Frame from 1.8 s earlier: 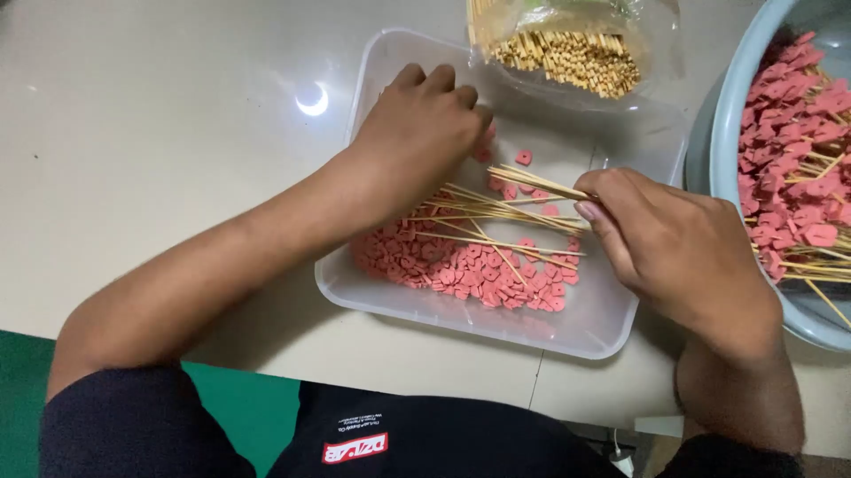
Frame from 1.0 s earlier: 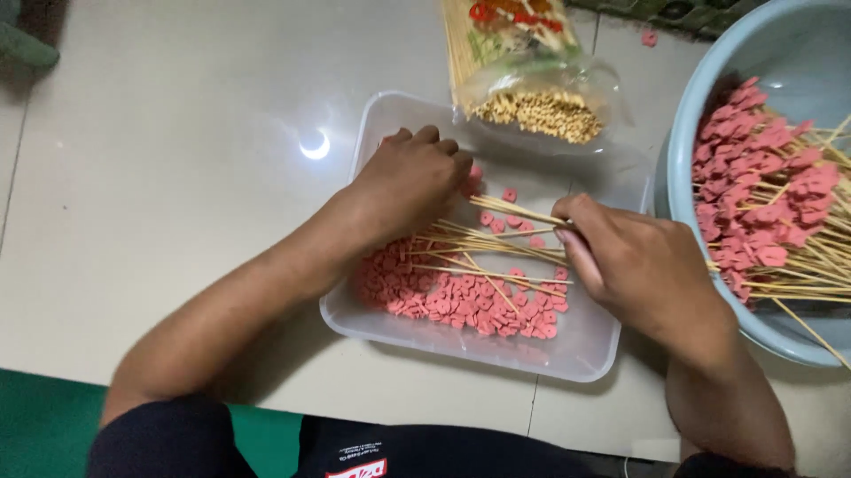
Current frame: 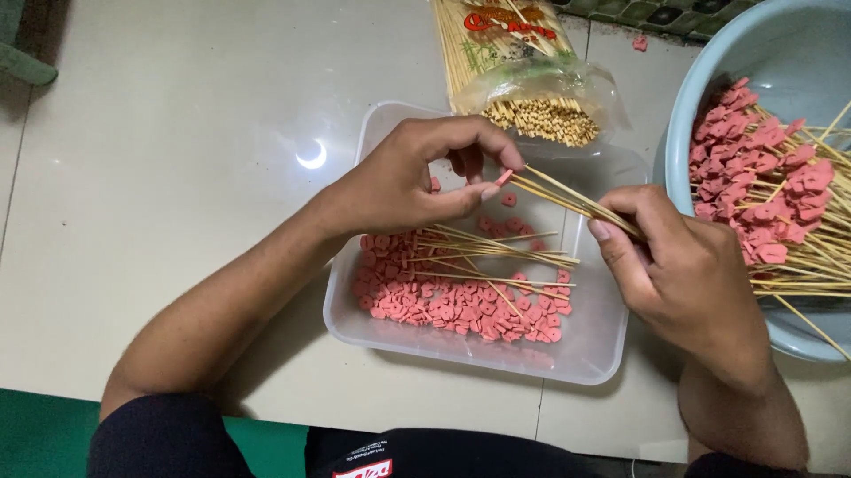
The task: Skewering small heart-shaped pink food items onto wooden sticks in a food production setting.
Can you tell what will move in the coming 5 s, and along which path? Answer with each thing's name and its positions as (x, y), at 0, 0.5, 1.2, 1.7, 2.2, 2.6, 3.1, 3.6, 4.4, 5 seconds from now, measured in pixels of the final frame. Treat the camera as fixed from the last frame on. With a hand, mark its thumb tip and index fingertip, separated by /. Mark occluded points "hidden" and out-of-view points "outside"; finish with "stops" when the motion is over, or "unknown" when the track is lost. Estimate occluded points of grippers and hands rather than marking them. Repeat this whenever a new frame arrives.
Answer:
small bunch of wooden skewers: (593, 210) (583, 214) (689, 169) (552, 245) (542, 254) (540, 232) (573, 201) (575, 199) (584, 202) (574, 211)
pink heart-shaped piece: (504, 178) (503, 191) (495, 170) (436, 204) hidden hidden hidden hidden hidden hidden
single wooden skewer: hidden hidden (571, 212) (498, 223) hidden hidden hidden hidden hidden hidden
left hand: (483, 198)/(511, 174) (488, 205)/(512, 175) (475, 172)/(476, 170) (422, 209)/(417, 201) (393, 219)/(392, 210) (411, 213)/(406, 192) (469, 198)/(470, 159) (455, 175)/(462, 155) (477, 178)/(470, 174) (482, 190)/(479, 183)
right hand: (605, 225)/(608, 207) (588, 226)/(591, 209) (673, 168)/(676, 159) (569, 250)/(557, 229) (523, 258)/(520, 234) (542, 240)/(534, 212) (585, 205)/(587, 188) (588, 203)/(591, 191) (596, 210)/(596, 191) (584, 218)/(581, 200)

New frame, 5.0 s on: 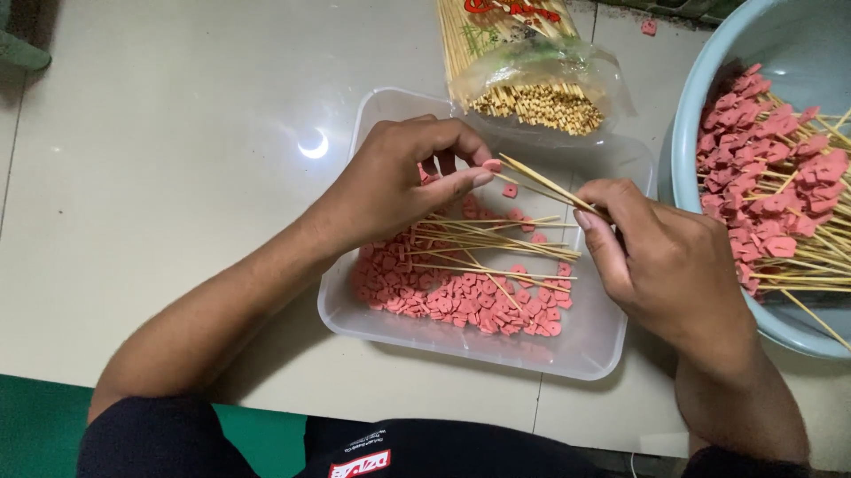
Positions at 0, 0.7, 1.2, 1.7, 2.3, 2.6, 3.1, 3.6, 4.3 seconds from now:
small bunch of wooden skewers: (582, 204) (582, 206) (600, 174) (575, 225) (541, 251) (540, 222) (571, 198) (572, 200) (577, 192)
pink heart-shaped piece: (492, 165) (496, 177) (500, 185) (437, 167) hidden hidden hidden hidden hidden
left hand: (487, 182)/(485, 174) (478, 189)/(482, 179) (480, 190)/(482, 182) (410, 164)/(416, 157) (390, 205)/(381, 210) (408, 191)/(400, 178) (446, 167)/(459, 145) (447, 177)/(459, 158) (484, 182)/(503, 164)
right hand: (592, 213)/(590, 193) (601, 219)/(597, 197) (621, 185)/(612, 181) (588, 220)/(579, 206) (515, 261)/(521, 239) (549, 240)/(545, 212) (588, 202)/(585, 183) (587, 205)/(587, 186) (591, 200)/(594, 180)

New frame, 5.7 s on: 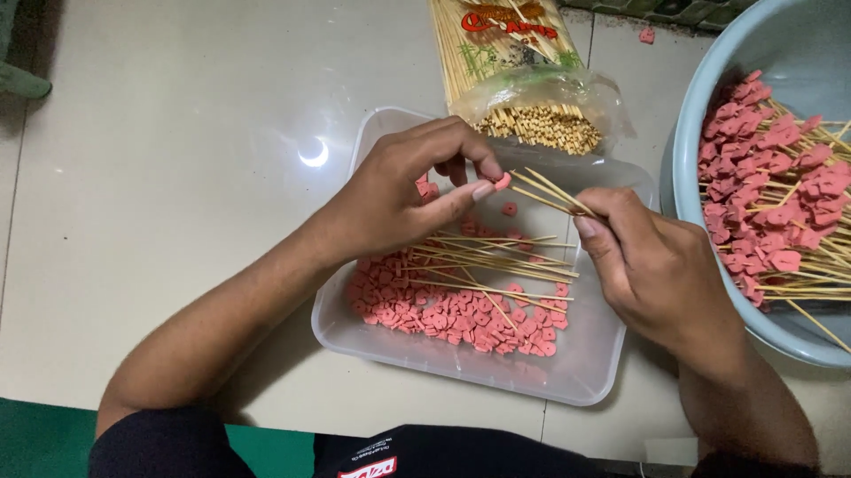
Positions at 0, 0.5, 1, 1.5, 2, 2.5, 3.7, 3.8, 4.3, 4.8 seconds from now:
small bunch of wooden skewers: (582, 210) (642, 196) (566, 262) (554, 280) (566, 231) (588, 212) (591, 202) stops
pink heart-shaped piece: (501, 182) (483, 160) (419, 201) hidden hidden hidden hidden hidden hidden hidden
pink heart-shaped piece: hidden hidden hidden hidden hidden hidden (483, 174) (494, 180) (493, 134) (495, 156)
single wooden skewer: hidden (558, 189) (481, 231) hidden hidden hidden hidden hidden hidden hidden
left hand: (488, 191)/(489, 183) (476, 161)/(469, 163) (402, 202)/(396, 207) (369, 251)/(376, 237) (434, 234)/(438, 217) (459, 212)/(461, 197) (473, 183)/(467, 173) (483, 189)/(477, 182) (491, 153)/(492, 134) (491, 168)/(490, 151)
right hand: (587, 224)/(585, 203) (632, 192)/(626, 187) (571, 266)/(571, 250) (528, 295)/(542, 277) (578, 237)/(575, 223) (594, 233)/(604, 214) (604, 214)/(586, 182) (609, 210)/(595, 173) (599, 219)/(604, 204) (601, 215)/(607, 193)

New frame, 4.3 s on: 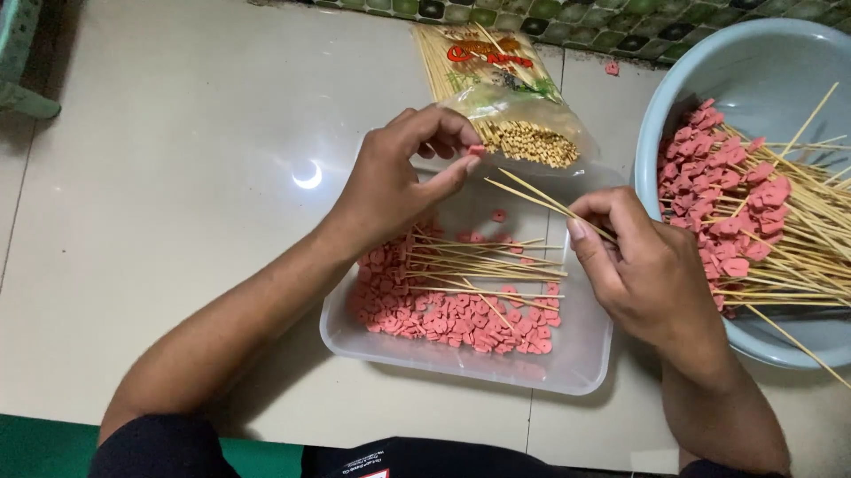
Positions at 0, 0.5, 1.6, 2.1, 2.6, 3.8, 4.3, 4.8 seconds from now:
small bunch of wooden skewers: (572, 215) (571, 211) (547, 191) (542, 196) (514, 252) (539, 232) (529, 235) (526, 231)
pink heart-shaped piece: (476, 150) (479, 170) (469, 169) (465, 181) hidden hidden hidden hidden
left hand: (475, 167)/(475, 150) (475, 182)/(473, 166) (460, 175)/(461, 161) (449, 186)/(453, 172) (380, 246)/(402, 210) (464, 222)/(459, 208) (463, 219)/(455, 206) (446, 205)/(448, 193)
right hand: (579, 229)/(583, 214) (581, 225)/(585, 204) (539, 190)/(543, 183) (538, 196)/(538, 187) (488, 259)/(481, 237) (554, 241)/(542, 222) (543, 243)/(531, 225) (549, 248)/(527, 216)

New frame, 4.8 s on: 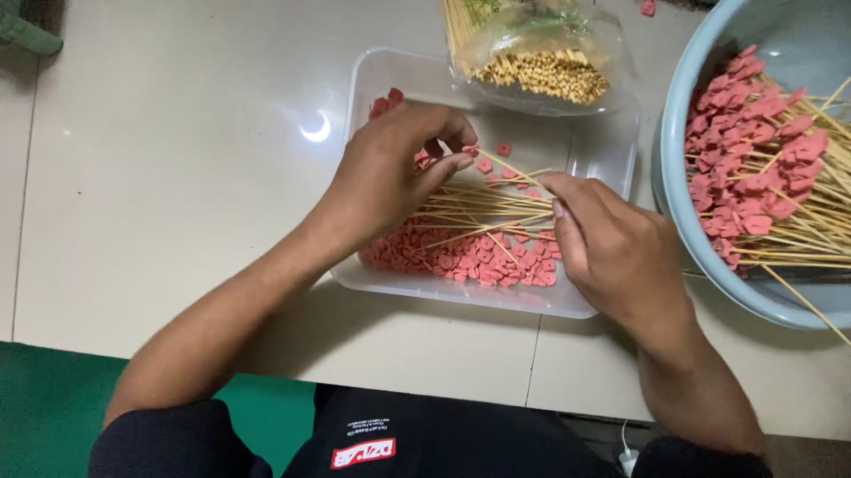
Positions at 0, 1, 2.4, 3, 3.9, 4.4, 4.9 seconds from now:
small bunch of wooden skewers: (548, 190) (545, 196) (554, 198) (523, 206) hidden hidden hidden
plastic bag of skewers: (532, 37) (532, 37) (532, 37) (532, 37) (571, 10) outside outside
pink heart-shaped piece: (469, 150) (470, 155) (486, 169) hidden hidden hidden hidden
left hand: (459, 158)/(463, 143) (465, 164)/(465, 148) (467, 174)/(471, 162) (419, 196)/(424, 185) (542, 79)/outside (497, 83)/outside (491, 75)/outside
right hand: (572, 210)/(550, 173) (565, 212)/(546, 172) (573, 215)/(549, 179) (534, 220)/(511, 198) (567, 101)/(577, 99) (560, 101)/(561, 47) (546, 113)/(543, 51)

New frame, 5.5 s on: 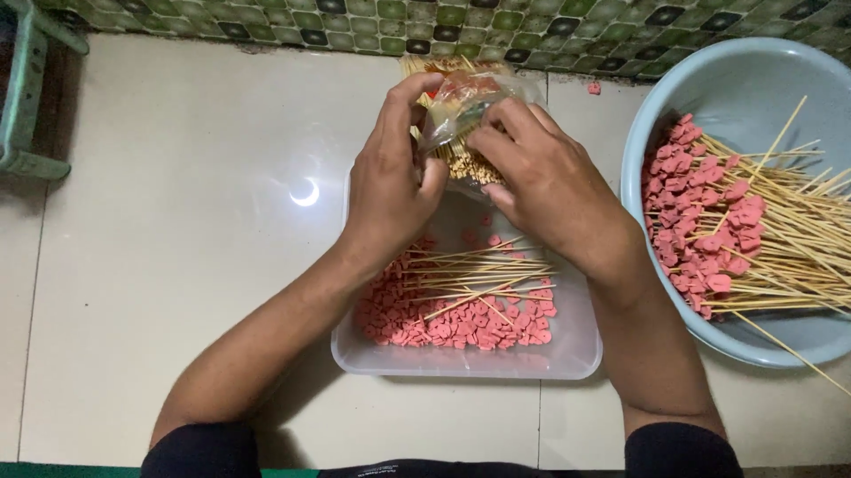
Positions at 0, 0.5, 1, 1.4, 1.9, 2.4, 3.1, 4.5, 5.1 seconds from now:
thick bunch of wooden skewers: hidden hidden hidden hidden (490, 158) (484, 174) (517, 205) (627, 264) (645, 259)
left hand: (423, 162)/(430, 77) (424, 164)/(431, 79) (425, 160)/(444, 83) (472, 186)/(479, 168) (491, 201)/(516, 170) (483, 186)/(503, 176) (498, 209)/(526, 154) (491, 184)/(525, 121) (447, 172)/(524, 102)
right hand: (496, 184)/(468, 139) (508, 189)/(498, 153) (498, 160)/(481, 144) (508, 160)/(496, 152) (508, 193)/(498, 192) (517, 198)/(519, 162) (497, 202)/(500, 186) (604, 257)/(616, 254) (632, 256)/(639, 253)

